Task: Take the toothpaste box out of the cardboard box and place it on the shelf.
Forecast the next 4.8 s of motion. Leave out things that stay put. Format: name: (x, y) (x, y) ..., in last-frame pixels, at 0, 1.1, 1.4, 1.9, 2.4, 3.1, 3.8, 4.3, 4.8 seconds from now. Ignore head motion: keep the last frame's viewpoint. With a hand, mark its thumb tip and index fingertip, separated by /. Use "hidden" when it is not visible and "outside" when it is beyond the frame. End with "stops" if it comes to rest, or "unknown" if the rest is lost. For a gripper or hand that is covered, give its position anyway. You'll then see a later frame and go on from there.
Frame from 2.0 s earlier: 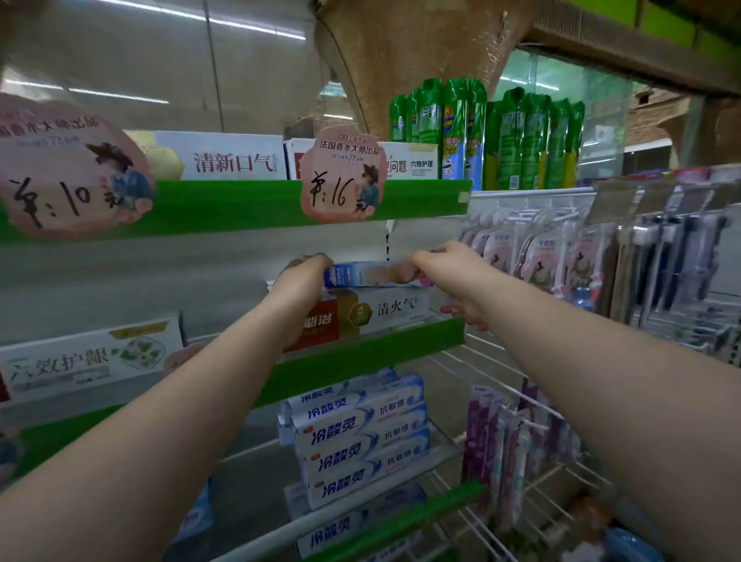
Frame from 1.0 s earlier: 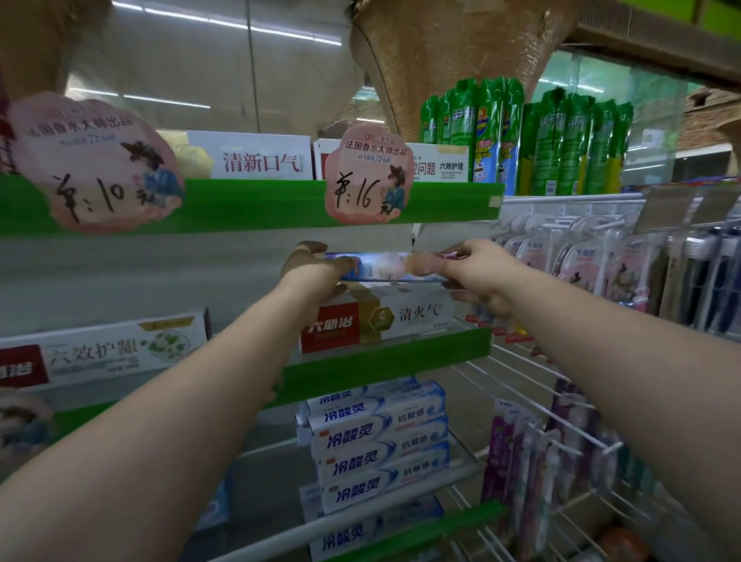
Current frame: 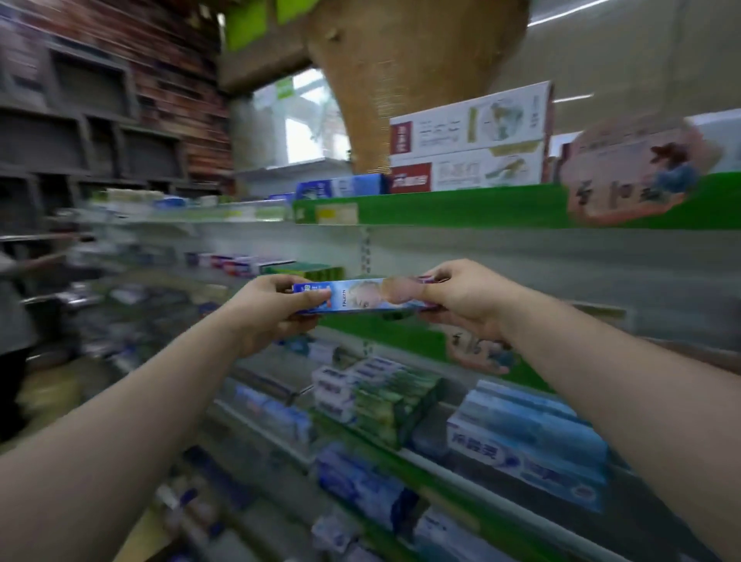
blue Frozen cartoon toothpaste box: (364, 294) outside outside outside outside outside (81, 408) (115, 539) outside
left hand: (328, 295)/(322, 294) outside outside outside outside outside (76, 399)/(83, 399) (113, 527)/(120, 529) outside
right hand: (402, 292)/(409, 297) (5, 357)/(9, 360) outside outside outside outside (79, 413)/(93, 418) (119, 549)/(121, 551) outside

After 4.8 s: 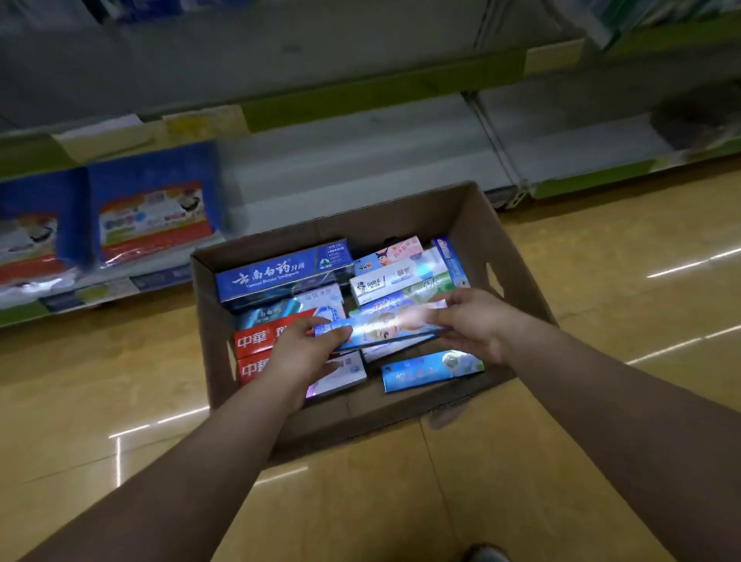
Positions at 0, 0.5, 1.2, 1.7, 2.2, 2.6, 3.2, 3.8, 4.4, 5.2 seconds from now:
blue Frozen cartoon toothpaste box: (382, 326) (414, 336) (410, 320) (398, 312) (388, 311) (394, 305) (374, 308) (369, 315) (360, 314) (362, 321)
blue Frozen cartoon toothpaste box: (453, 267) (453, 267) (453, 271) (448, 267) (453, 265) (459, 248) (372, 285) (371, 280) (384, 287) (381, 302)
left hand: (350, 329)/(332, 320) (385, 357)/(374, 328) (389, 311)/(378, 306) (377, 304)/(366, 298) (369, 303)/(345, 298) (372, 300)/(348, 294) (321, 285)/(333, 283) (356, 275)/(360, 271) (349, 281)/(349, 276) (375, 295)/(361, 281)
right hand: (419, 316)/(425, 306) (441, 324)/(445, 316) (463, 297)/(472, 295) (450, 301)/(456, 300) (458, 288)/(465, 283) (471, 236)/(494, 241) (422, 311)/(418, 291) (409, 326)/(384, 285) (392, 303)/(386, 293) (394, 320)/(378, 309)

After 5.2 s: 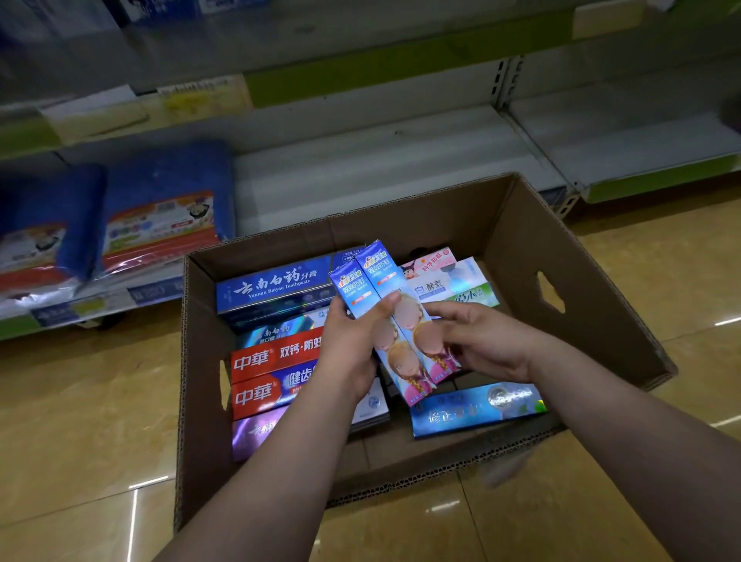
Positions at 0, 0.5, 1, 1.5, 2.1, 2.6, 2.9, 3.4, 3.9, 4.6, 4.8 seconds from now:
blue Frozen cartoon toothpaste box: (382, 334) (376, 325) (373, 332) (356, 310) (358, 221) (361, 42) hidden hidden hidden hidden hidden
blue Frozen cartoon toothpaste box: (406, 311) (406, 296) (382, 306) (370, 292) (361, 193) outside hidden hidden hidden hidden hidden
left hand: (399, 299)/(381, 286) (365, 267)/(367, 273) (330, 265)/(376, 268) (363, 268)/(357, 267) (328, 171)/(323, 172) outside unknown
right hand: (424, 332)/(403, 318) (420, 313)/(402, 306) (399, 315)/(393, 318) (377, 326)/(374, 308) (383, 231)/(399, 185) (430, 35)/outside unknown

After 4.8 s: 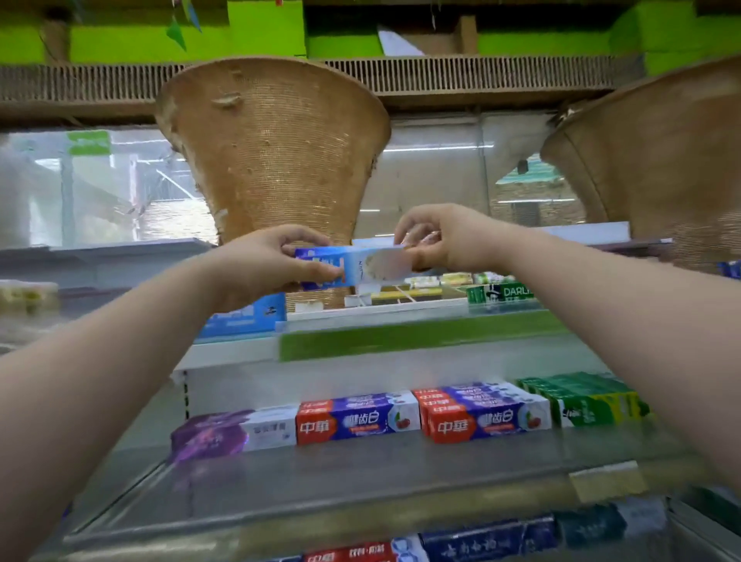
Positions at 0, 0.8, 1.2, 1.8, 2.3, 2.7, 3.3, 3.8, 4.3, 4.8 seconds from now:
blue Frozen cartoon toothpaste box: (365, 265) (384, 305) (387, 305) (387, 306) (412, 310) hidden hidden hidden hidden hidden
left hand: (339, 278)/(335, 251) (339, 260)/(338, 295) (333, 255)/(341, 306) (345, 264)/(331, 278) (414, 326)/(404, 299) outside/(532, 531) outside outside unknown
right hand: (390, 266)/(394, 250) (396, 252)/(395, 285) (419, 223)/(414, 277) (420, 224)/(411, 272) (442, 252)/(433, 282) (509, 435)/(498, 446) outside outside unknown

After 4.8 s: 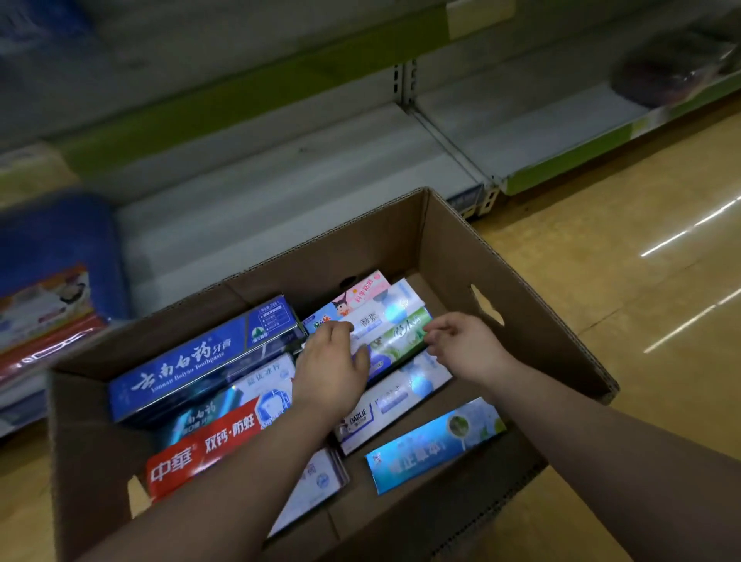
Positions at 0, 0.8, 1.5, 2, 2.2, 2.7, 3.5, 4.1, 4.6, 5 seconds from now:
pair of pink and blue children's toothpaste boxes: (346, 301) (362, 296) (364, 305) (364, 311) (367, 313) (363, 310) (392, 273) (472, 187) outside hidden
left hand: (362, 342)/(350, 324) (357, 294)/(341, 301) (364, 320)/(349, 303) (354, 331)/(340, 307) (363, 336)/(343, 311) (366, 331)/(344, 309) (377, 270)/(381, 243) (397, 124)/(420, 141) unknown
right hand: (436, 332)/(425, 332) (425, 304)/(407, 304) (426, 315)/(411, 315) (429, 324)/(416, 323) (431, 324)/(419, 324) (419, 313)/(413, 321) (400, 267)/(415, 236) (596, 94)/(522, 138) unknown

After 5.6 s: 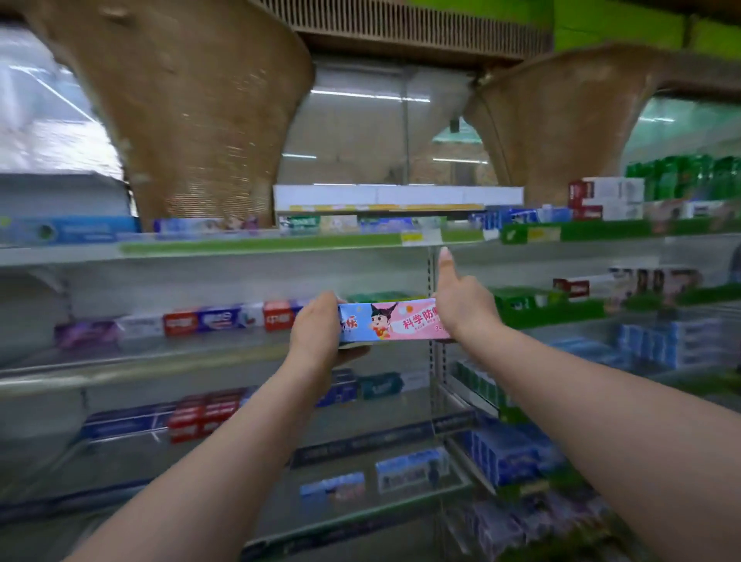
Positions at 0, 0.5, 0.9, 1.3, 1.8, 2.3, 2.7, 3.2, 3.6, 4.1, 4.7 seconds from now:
pair of pink and blue children's toothpaste boxes: (391, 321) (343, 277) (345, 288) (340, 351) (360, 367) (340, 484) (344, 560) (338, 514) (338, 509) (340, 502) (335, 504)
left hand: (332, 306)/(352, 307) (278, 255)/(296, 261) (279, 269)/(301, 274) (277, 338)/(301, 338) (299, 351)/(320, 357) (275, 467)/(301, 475) (283, 539)/(302, 543) (312, 489)/(311, 509) (324, 531)/(315, 493) (320, 524)/(309, 489) (321, 518)/(305, 486)
right hand: (442, 247)/(437, 307) (384, 206)/(368, 257) (387, 213)/(372, 266) (374, 280)/(368, 329) (396, 301)/(393, 347) (373, 409)/(376, 447) (347, 529)/(364, 531) (341, 518)/(354, 491) (350, 517)/(357, 482) (353, 510)/(354, 475) (347, 507)/(348, 472)

